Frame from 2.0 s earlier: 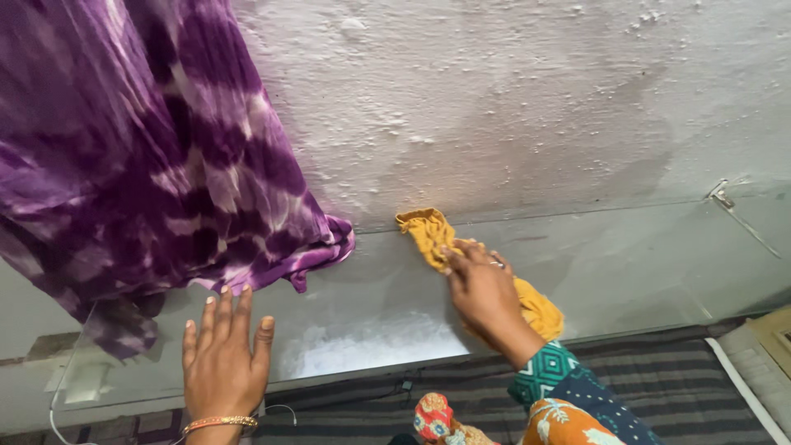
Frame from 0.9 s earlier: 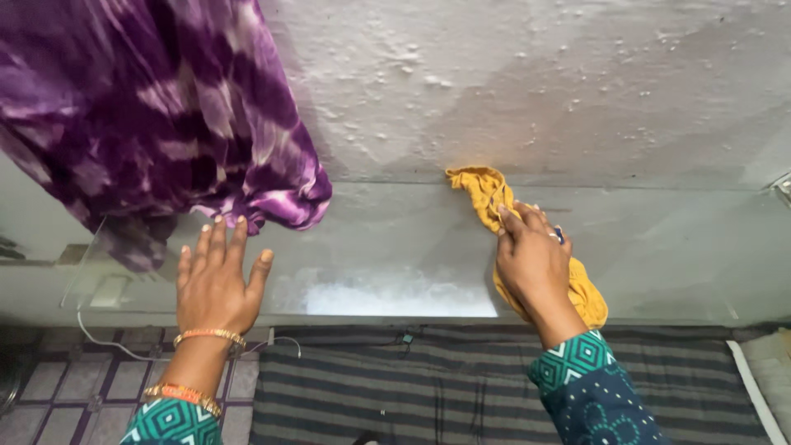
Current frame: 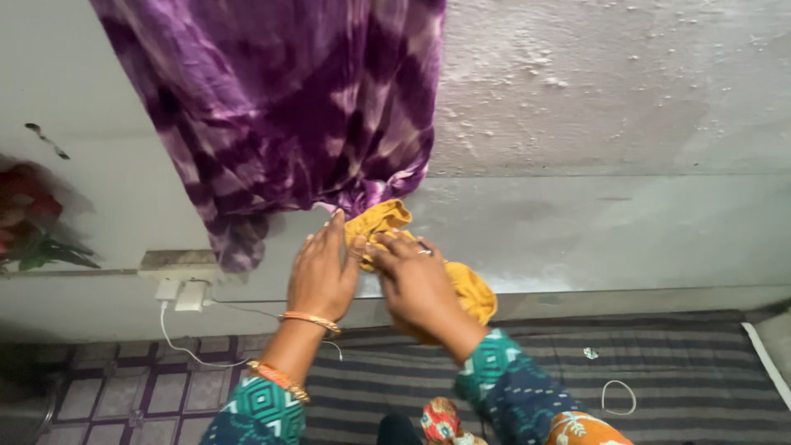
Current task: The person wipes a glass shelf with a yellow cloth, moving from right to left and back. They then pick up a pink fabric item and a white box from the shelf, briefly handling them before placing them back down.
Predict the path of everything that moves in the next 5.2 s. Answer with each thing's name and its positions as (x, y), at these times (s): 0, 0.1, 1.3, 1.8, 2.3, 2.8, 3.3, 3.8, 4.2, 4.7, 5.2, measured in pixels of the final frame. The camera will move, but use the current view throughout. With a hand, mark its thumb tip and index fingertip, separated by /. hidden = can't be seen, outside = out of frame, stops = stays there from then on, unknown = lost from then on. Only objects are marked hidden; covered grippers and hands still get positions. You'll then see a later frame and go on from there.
yellow cloth: (423, 262) (443, 266) (327, 279) (380, 301) (389, 249) (402, 240) (393, 229) (382, 228) stops
left hand: (358, 243)/(335, 213) (316, 244)/(297, 211) (238, 273)/(212, 224) (303, 327)/(306, 279) (323, 284)/(306, 232) (345, 287)/(311, 239) (351, 283)/(304, 228) (100, 251)/(7, 85) unknown
right hand: (386, 275)/(373, 248) (409, 268)/(395, 244) (245, 297)/(227, 282) (342, 321)/(317, 308) (358, 241)/(347, 205) (360, 273)/(347, 241) (340, 272)/(318, 248) (54, 173)/(1, 111) unknown

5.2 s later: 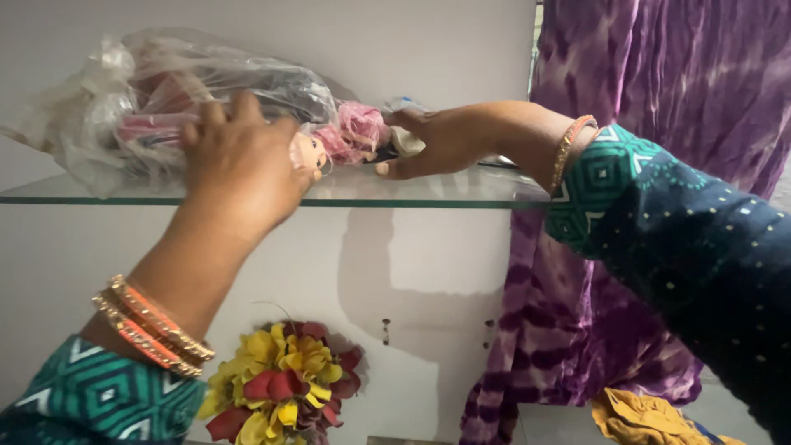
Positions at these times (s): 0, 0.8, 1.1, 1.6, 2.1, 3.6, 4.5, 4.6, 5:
doll in pink dress: (334, 138) (338, 131) (334, 125) (361, 121) (391, 124) (375, 113) (388, 129) (388, 130) (382, 123)
cream band with black patch: (405, 140) (397, 132) (386, 134) (415, 133) hidden (484, 66) (456, 117) (455, 111) (450, 38)
left hand: (306, 175)/(289, 129) (326, 170)/(304, 120) (323, 169)/(303, 112) (353, 167)/(324, 99) (381, 166)/(361, 109) (379, 142)/(352, 110) (390, 154)/(361, 119) (389, 153)/(360, 120) (379, 138)/(352, 103)
right hand: (382, 173)/(390, 118) (391, 163)/(389, 118) (404, 138)/(400, 117) (434, 124)/(435, 98) (414, 168)/(443, 102) (535, 2)/outside (496, 120)/(482, 105) (500, 115)/(487, 97) (520, 60)/(506, 26)

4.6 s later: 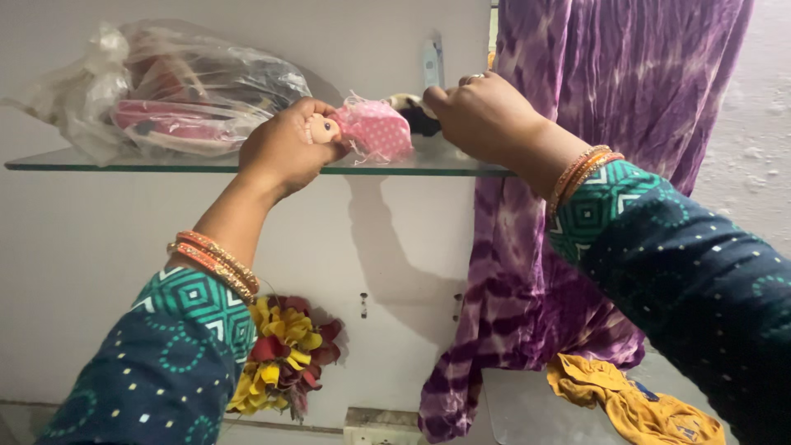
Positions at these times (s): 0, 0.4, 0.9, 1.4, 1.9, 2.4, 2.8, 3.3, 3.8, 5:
doll in pink dress: (355, 129) (349, 122) (358, 117) (394, 124) (489, 140) outside outside outside outside outside
cream band with black patch: (414, 114) (404, 50) (414, 51) (430, 47) (685, 143) outside outside outside outside outside
left hand: (353, 149)/(330, 118) (345, 134)/(322, 103) (353, 128)/(327, 98) (386, 137)/(366, 104) (460, 138)/(443, 105) outside outside outside outside outside
right hand: (454, 120)/(443, 103) (467, 72)/(452, 42) (481, 89)/(459, 39) (498, 63)/(482, 9) unknown

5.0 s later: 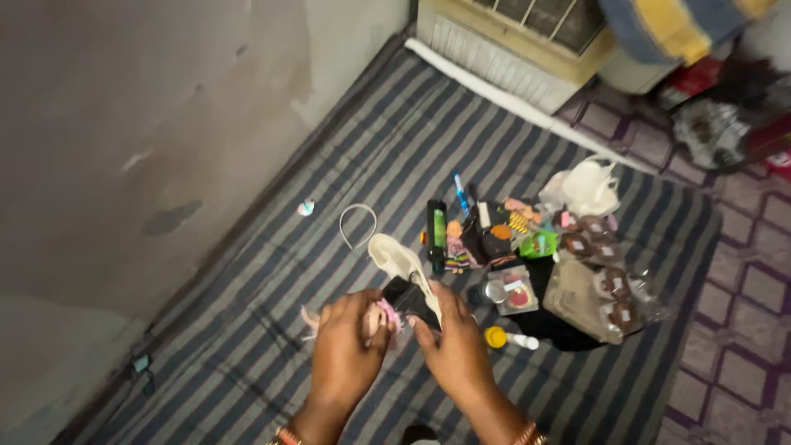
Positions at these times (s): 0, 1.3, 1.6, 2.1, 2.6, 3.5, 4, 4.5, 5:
doll in pink dress: (381, 319) outside outside hidden hidden hidden hidden hidden hidden
cream band with black patch: (405, 279) outside hidden hidden hidden hidden hidden hidden hidden
left hand: (387, 325)/(377, 292) (252, 393)/(163, 277) unknown
right hand: (413, 320)/(433, 282) (269, 342)/(250, 245) unknown

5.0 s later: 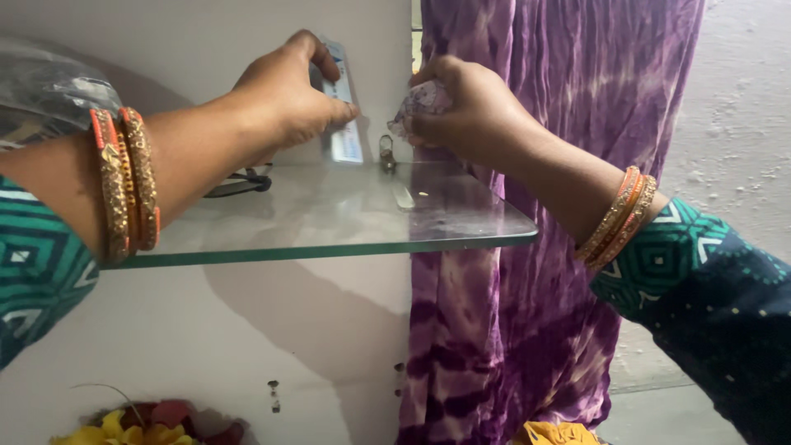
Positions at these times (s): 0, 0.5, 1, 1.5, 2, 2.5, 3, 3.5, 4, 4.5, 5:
white and blue ointment box: (341, 105) (376, 86) (377, 97) (257, 110) (223, 113) (207, 101) (312, 57) (576, 104) outside outside outside
small pink and white packet: (423, 104) (411, 78) hidden hidden hidden hidden hidden hidden hidden outside outside
clear plastic bag of items: (56, 96) (56, 96) (56, 96) (56, 96) outside outside (252, 131) (421, 138) outside outside outside
left hand: (349, 120)/(328, 77) (378, 91)/(356, 66) (342, 111)/(334, 33) outside (13, 163)/outside outside unknown
right hand: (414, 127)/(416, 88) (407, 59)/(394, 59) (368, 49)/(359, 46) (232, 91)/(244, 65) (176, 94)/(203, 75) (138, 61)/(166, 39) outside/(253, 1) (598, 86)/(579, 59) outside outside outside

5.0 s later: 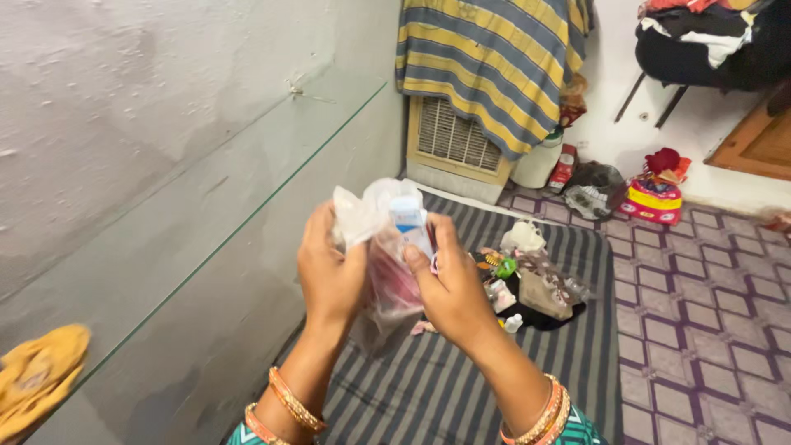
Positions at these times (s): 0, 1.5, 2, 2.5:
white and blue ointment box: (412, 231) (440, 229) (428, 285) (415, 284)
small pink and white packet: (435, 263) (461, 237) (443, 292) hidden
clear plastic bag of items: (381, 266) (441, 253) (422, 291) (401, 279)
left hand: (358, 226)/(344, 198) (429, 245)/(420, 222) (415, 294)/(411, 273) (404, 286)/(402, 270)
right hand: (410, 249)/(419, 220) (449, 238)/(444, 223) (430, 290)/(432, 279) (419, 292)/(422, 279)

